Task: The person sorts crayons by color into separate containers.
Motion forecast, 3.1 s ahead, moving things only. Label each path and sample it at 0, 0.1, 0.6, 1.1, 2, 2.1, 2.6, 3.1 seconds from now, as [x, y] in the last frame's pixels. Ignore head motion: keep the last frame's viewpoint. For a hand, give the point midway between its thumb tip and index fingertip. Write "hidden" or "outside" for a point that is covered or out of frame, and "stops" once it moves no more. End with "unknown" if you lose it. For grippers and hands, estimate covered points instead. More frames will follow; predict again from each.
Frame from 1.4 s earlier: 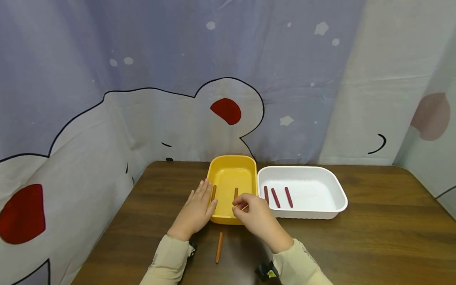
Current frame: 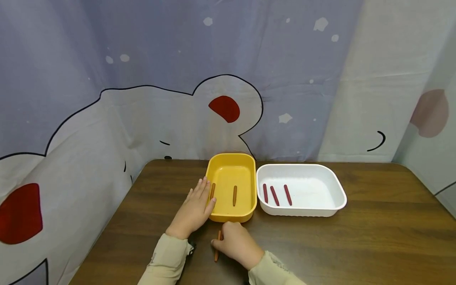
orange crayon: [217, 245] [217, 245] [218, 241] [218, 243] [232, 220] [233, 214] [228, 193] [226, 190]
right hand: [214, 245] [215, 246] [220, 245] [220, 246] [228, 218] [228, 212] [224, 189] [222, 187]

